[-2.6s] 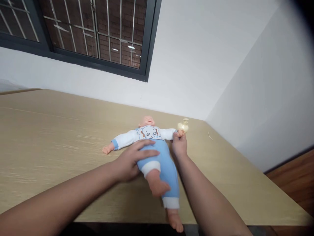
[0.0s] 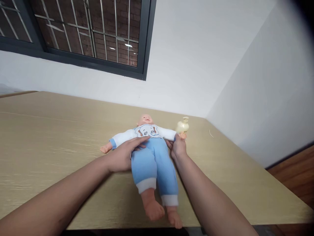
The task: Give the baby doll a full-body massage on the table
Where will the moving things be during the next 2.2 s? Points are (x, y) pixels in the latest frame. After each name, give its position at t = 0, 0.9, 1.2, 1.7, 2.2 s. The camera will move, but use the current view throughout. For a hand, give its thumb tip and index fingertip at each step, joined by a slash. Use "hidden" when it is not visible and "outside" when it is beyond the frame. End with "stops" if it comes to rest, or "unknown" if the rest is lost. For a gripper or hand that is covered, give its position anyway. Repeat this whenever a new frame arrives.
left hand: (142, 163)/(149, 138) (142, 158)/(149, 144) (136, 167)/(150, 152) (143, 151)/(148, 138) (143, 158)/(151, 145)
right hand: (175, 133)/(175, 132) (162, 136)/(166, 126) (178, 134)/(176, 132) (158, 139)/(163, 125) (161, 136)/(167, 126)

